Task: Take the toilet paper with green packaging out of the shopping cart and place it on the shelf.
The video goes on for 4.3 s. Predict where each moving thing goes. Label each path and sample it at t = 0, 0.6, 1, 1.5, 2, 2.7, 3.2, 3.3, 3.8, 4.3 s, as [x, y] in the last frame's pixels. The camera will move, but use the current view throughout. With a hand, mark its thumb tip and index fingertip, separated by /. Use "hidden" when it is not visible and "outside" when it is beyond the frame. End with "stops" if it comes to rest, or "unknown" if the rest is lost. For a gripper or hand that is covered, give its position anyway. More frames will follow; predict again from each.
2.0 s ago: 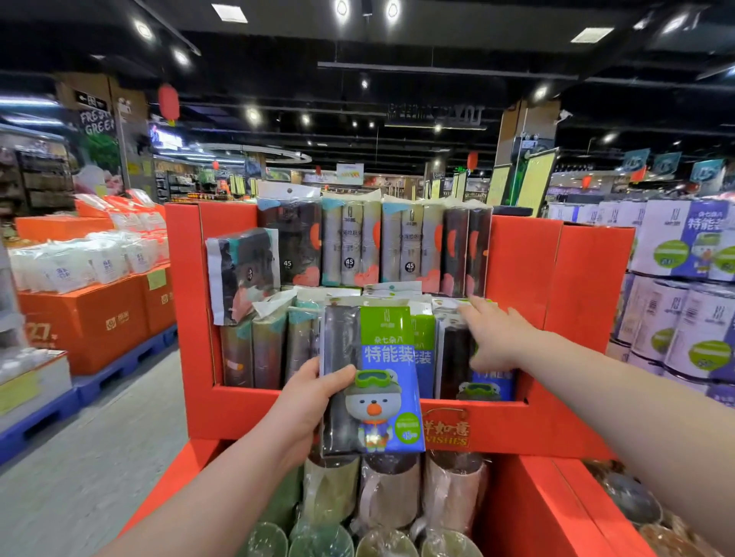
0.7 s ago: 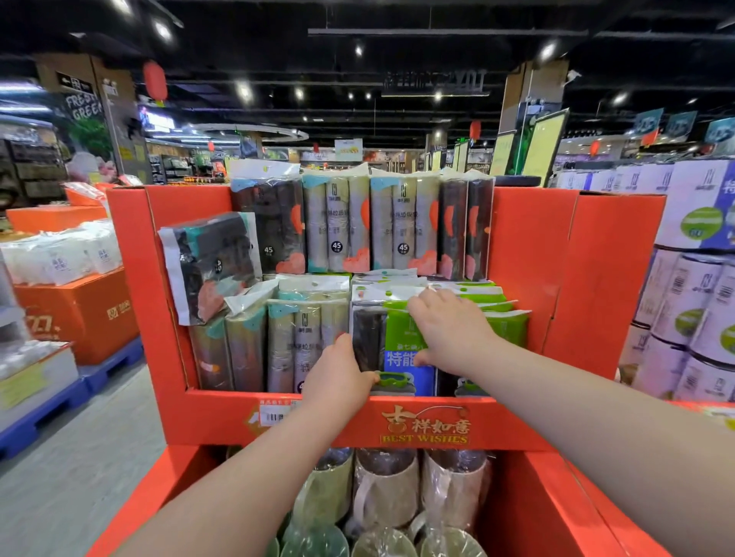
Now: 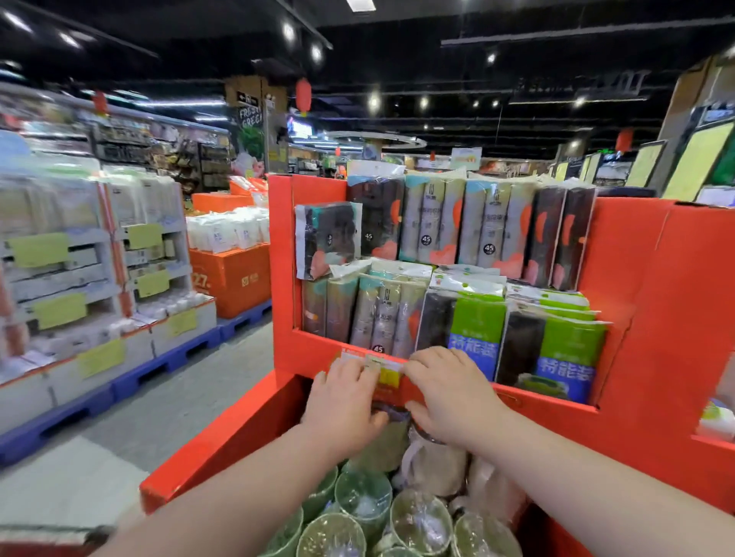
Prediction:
left hand: [392, 404]/[379, 367] [125, 549]/[117, 475] outside unknown
right hand: [412, 418]/[414, 393] outside outside outside outside outside outside outside outside outside

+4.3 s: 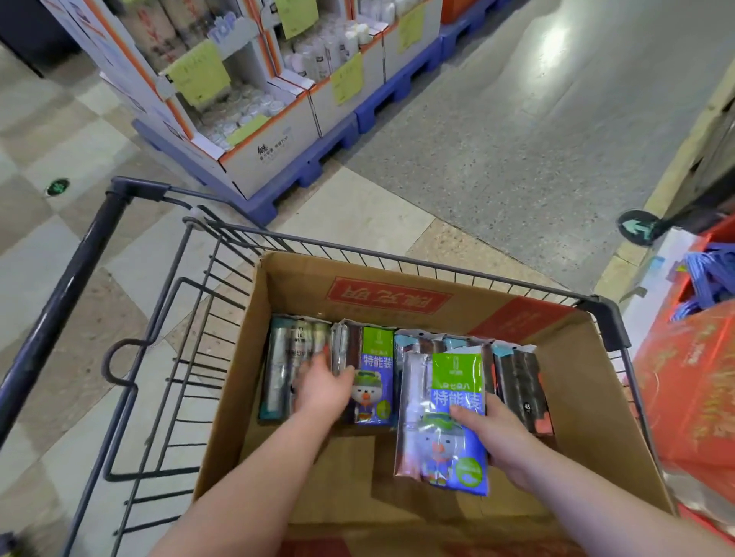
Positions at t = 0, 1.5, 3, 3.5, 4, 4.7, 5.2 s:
green and blue pack with silver rolls: [443, 420] [515, 408] hidden hidden hidden hidden hidden
gray pack with teal and coral corners: [294, 368] [414, 367] hidden hidden hidden hidden hidden
left hand: [349, 363]/[326, 354] [408, 357]/[393, 344] unknown
right hand: [440, 405]/[449, 402] [515, 396]/[528, 388] unknown

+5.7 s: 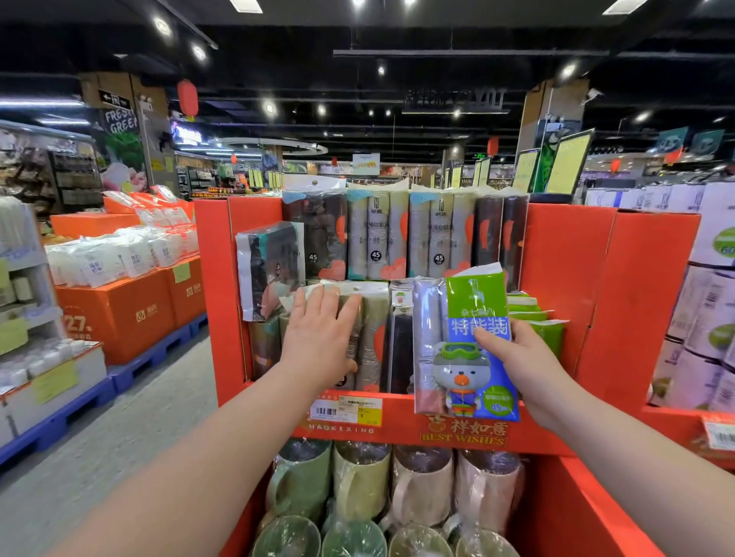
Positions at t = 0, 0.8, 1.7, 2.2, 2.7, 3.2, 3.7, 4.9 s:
green and blue pack with silver rolls: [464, 347] [484, 344] [422, 339] [431, 357] [438, 353] [442, 360] stops
left hand: [361, 353]/[357, 279] [416, 348]/[419, 295] [398, 327]/[375, 289] [408, 370]/[415, 307] [410, 364]/[407, 299] [368, 475]/[353, 416] outside unknown
right hand: [470, 329]/[472, 322] [495, 334]/[489, 322] [434, 348]/[447, 322] [456, 424]/[464, 341] [441, 373]/[455, 300] [432, 497]/[420, 452] outside unknown

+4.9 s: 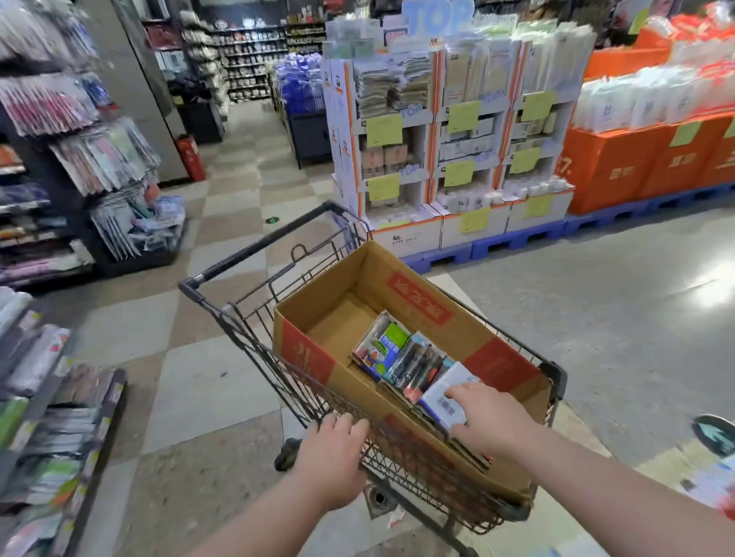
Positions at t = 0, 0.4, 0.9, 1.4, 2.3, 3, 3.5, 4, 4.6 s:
green and blue pack with black rolls: [451, 396] [451, 396] [451, 396] [455, 393] [477, 403] [496, 388] outside hidden hidden
green and blue pack with silver rolls: [382, 345] [382, 345] [382, 345] [381, 347] [375, 345] [440, 354] [569, 454] outside hidden
left hand: [364, 462]/[365, 411] [400, 385]/[402, 349] [389, 352]/[395, 331] [378, 348]/[374, 325] [381, 333]/[375, 327] [444, 336]/[443, 332] [579, 434]/[581, 419] outside unknown
right hand: [450, 420]/[446, 394] [466, 406]/[465, 389] [453, 388]/[459, 384] [429, 382]/[461, 391] [470, 386]/[488, 404] [499, 383]/[509, 383] outside unknown

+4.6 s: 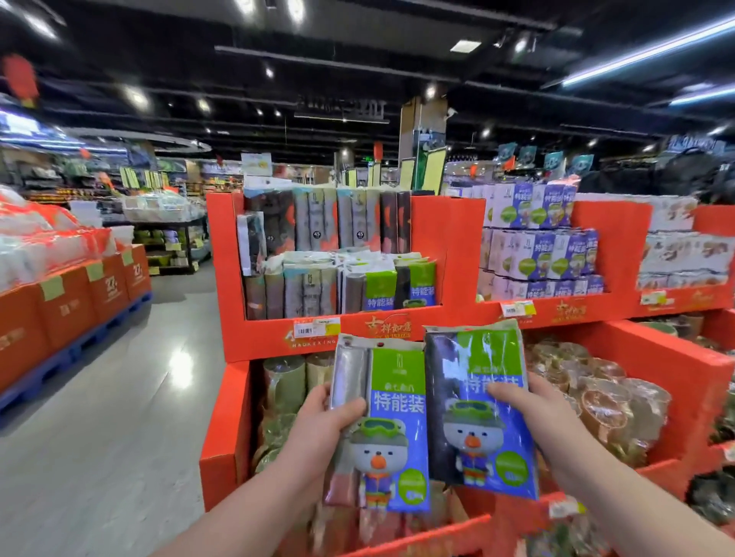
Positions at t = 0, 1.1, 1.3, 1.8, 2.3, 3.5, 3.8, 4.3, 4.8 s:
green and blue pack with black rolls: [480, 410] [309, 272] [314, 275] [316, 273] [314, 276] [309, 288] stops
green and blue pack with silver rolls: [379, 424] [256, 318] [261, 318] [268, 316] [265, 319] [342, 282] [416, 262] [415, 263] [417, 268]
left hand: [364, 406]/[358, 388] [239, 312]/[237, 303] [244, 311]/[242, 302] [253, 311]/[246, 304] [249, 315]/[243, 309] [330, 275]/[327, 265] [388, 270]/[365, 246] [372, 283]/[360, 263] [407, 291]/[385, 242]
right hand: [487, 391]/[483, 380] [317, 267]/[325, 251] [320, 274]/[337, 252] [308, 299]/[292, 234] [307, 302]/[290, 247] [341, 260]/[325, 236] [415, 247]/[404, 233] [411, 248]/[408, 229] [412, 253]/[410, 233]

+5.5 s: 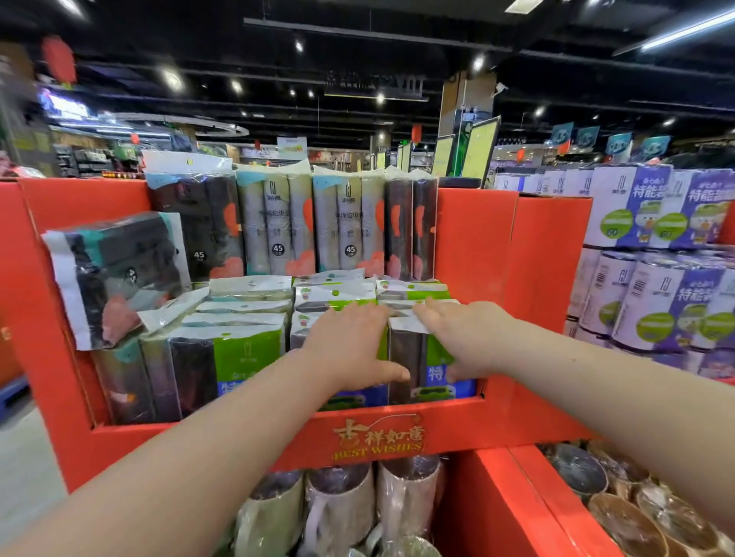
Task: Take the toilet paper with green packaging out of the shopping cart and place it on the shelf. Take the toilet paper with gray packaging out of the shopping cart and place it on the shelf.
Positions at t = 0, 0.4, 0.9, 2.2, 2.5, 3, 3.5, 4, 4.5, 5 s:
green and blue pack with silver rolls: [433, 359] [432, 358] [459, 340] hidden hidden hidden hidden hidden hidden hidden
left hand: [410, 367]/[385, 305] [370, 357]/[355, 311] [345, 399]/[333, 341] unknown
right hand: [446, 374]/[416, 304] [427, 376]/[411, 304] [402, 412]/[384, 365] unknown

